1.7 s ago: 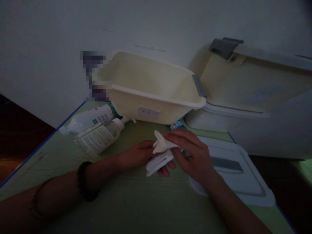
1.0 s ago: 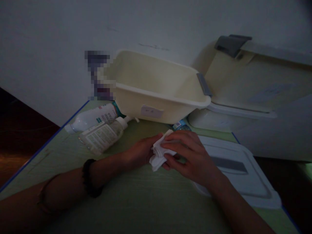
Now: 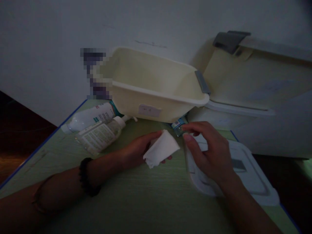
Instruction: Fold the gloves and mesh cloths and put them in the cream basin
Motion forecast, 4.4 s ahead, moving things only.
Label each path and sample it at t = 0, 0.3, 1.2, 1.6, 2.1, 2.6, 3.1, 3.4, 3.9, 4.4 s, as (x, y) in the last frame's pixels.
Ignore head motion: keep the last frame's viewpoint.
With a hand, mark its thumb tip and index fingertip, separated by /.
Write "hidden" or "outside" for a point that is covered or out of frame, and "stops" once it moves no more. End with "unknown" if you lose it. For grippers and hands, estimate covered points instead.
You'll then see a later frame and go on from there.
white glove: (161, 149) (161, 150) (171, 148) (178, 139) (176, 142) (173, 140) (172, 140) (173, 139) (171, 143) (169, 150)
left hand: (162, 131)/(170, 146) (169, 144)/(169, 146) (174, 161)/(178, 162) (172, 155)/(171, 146) (164, 133)/(167, 142) (163, 140)/(161, 141) (162, 141)/(160, 141) (165, 146)/(159, 144) (169, 151)/(168, 133) (172, 156)/(173, 160)
right hand: (183, 138)/(181, 130) (168, 148)/(167, 137) (174, 136)/(176, 137) (185, 128)/(188, 125) (185, 131)/(182, 125) (177, 147)/(179, 119) (182, 136)/(182, 119) (184, 134)/(180, 122) (183, 139)/(177, 140) (173, 143)/(174, 129)

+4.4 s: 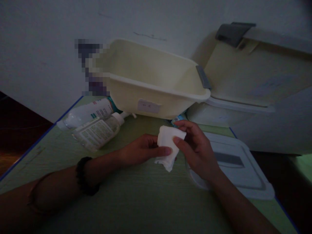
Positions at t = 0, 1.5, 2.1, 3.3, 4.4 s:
white glove: (169, 146) (174, 144) (168, 134) (167, 132) (169, 135)
left hand: (172, 152)/(172, 156) (172, 152)/(167, 131) (168, 143)/(162, 130) (167, 144)/(161, 128) (167, 145)/(165, 130)
right hand: (173, 139)/(174, 126) (181, 130)/(176, 127) (173, 137)/(170, 124) (170, 143)/(171, 123) (168, 145)/(173, 124)

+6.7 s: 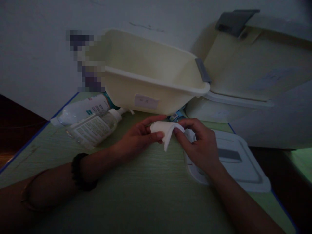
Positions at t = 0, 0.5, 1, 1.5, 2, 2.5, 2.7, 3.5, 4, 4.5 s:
white glove: (166, 132) (164, 131) (165, 130) (169, 134) (165, 134) (160, 137) (162, 136) (164, 134) (165, 131) (165, 131)
left hand: (165, 136)/(166, 118) (165, 132)/(163, 121) (167, 134)/(164, 125) (168, 135)/(165, 130) (166, 133)/(162, 129) (166, 138)/(161, 131) (163, 133)/(161, 127) stops
right hand: (175, 130)/(177, 128) (171, 137)/(172, 131) (172, 134)/(173, 131) (174, 132)/(175, 127) (173, 134)/(172, 128) (169, 136)/(169, 133) (169, 135)/(169, 131) (168, 135)/(168, 129) (169, 133)/(169, 128) (172, 135)/(171, 131)

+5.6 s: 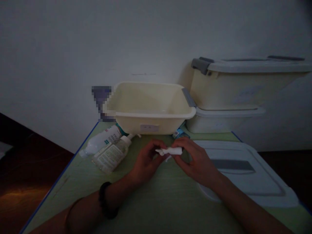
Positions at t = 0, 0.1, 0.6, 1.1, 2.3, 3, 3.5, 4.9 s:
white glove: (170, 152) (170, 151) (171, 152) (172, 152) (172, 142) (169, 149) (174, 147) (159, 163)
left hand: (169, 154)/(164, 149) (170, 154)/(166, 149) (170, 154)/(166, 148) (171, 155)/(168, 149) (163, 145)/(162, 137) (174, 161)/(168, 143) (167, 151)/(165, 148) (133, 123)/(131, 122)
right hand: (175, 154)/(171, 149) (175, 155)/(173, 149) (172, 157)/(171, 147) (176, 154)/(174, 145) (182, 141)/(182, 145) (172, 155)/(177, 150) (180, 148)/(182, 139) (166, 157)/(164, 154)

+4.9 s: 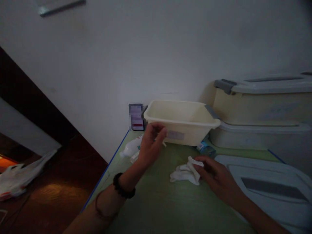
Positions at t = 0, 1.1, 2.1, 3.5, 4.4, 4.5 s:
white glove: (187, 172) (183, 173) (183, 173) (186, 173) (197, 165) (196, 164)
open cream plastic basin: (179, 122) (179, 122) (183, 119) stops
right hand: (194, 166)/(191, 164) (189, 172)/(185, 172) (190, 172)/(185, 171) (192, 169)/(189, 168) (201, 158)/(198, 156) (202, 159)/(198, 156)

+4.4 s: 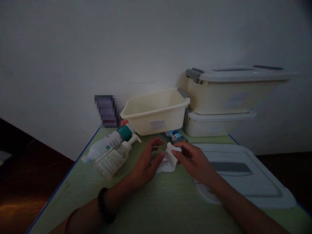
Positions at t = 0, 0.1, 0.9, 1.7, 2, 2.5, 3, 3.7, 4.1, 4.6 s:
white glove: (169, 159) (168, 158) (163, 166) (163, 171) (166, 173) (161, 166) (161, 166) (162, 171) (163, 163) (164, 164)
left hand: (163, 156)/(162, 142) (164, 156)/(165, 145) (166, 158)/(164, 157) (166, 156)/(162, 165) (169, 166)/(161, 160) (162, 157)/(154, 153) (162, 157)/(158, 144) (165, 156)/(161, 156) (163, 152)/(163, 147) (162, 156)/(160, 150)
right hand: (173, 152)/(170, 149) (173, 153)/(170, 149) (176, 151)/(172, 145) (178, 151)/(170, 147) (183, 148)/(177, 150) (172, 152)/(176, 136) (170, 156)/(170, 146) (168, 164)/(174, 155) (168, 160)/(166, 148) (176, 159)/(167, 150)

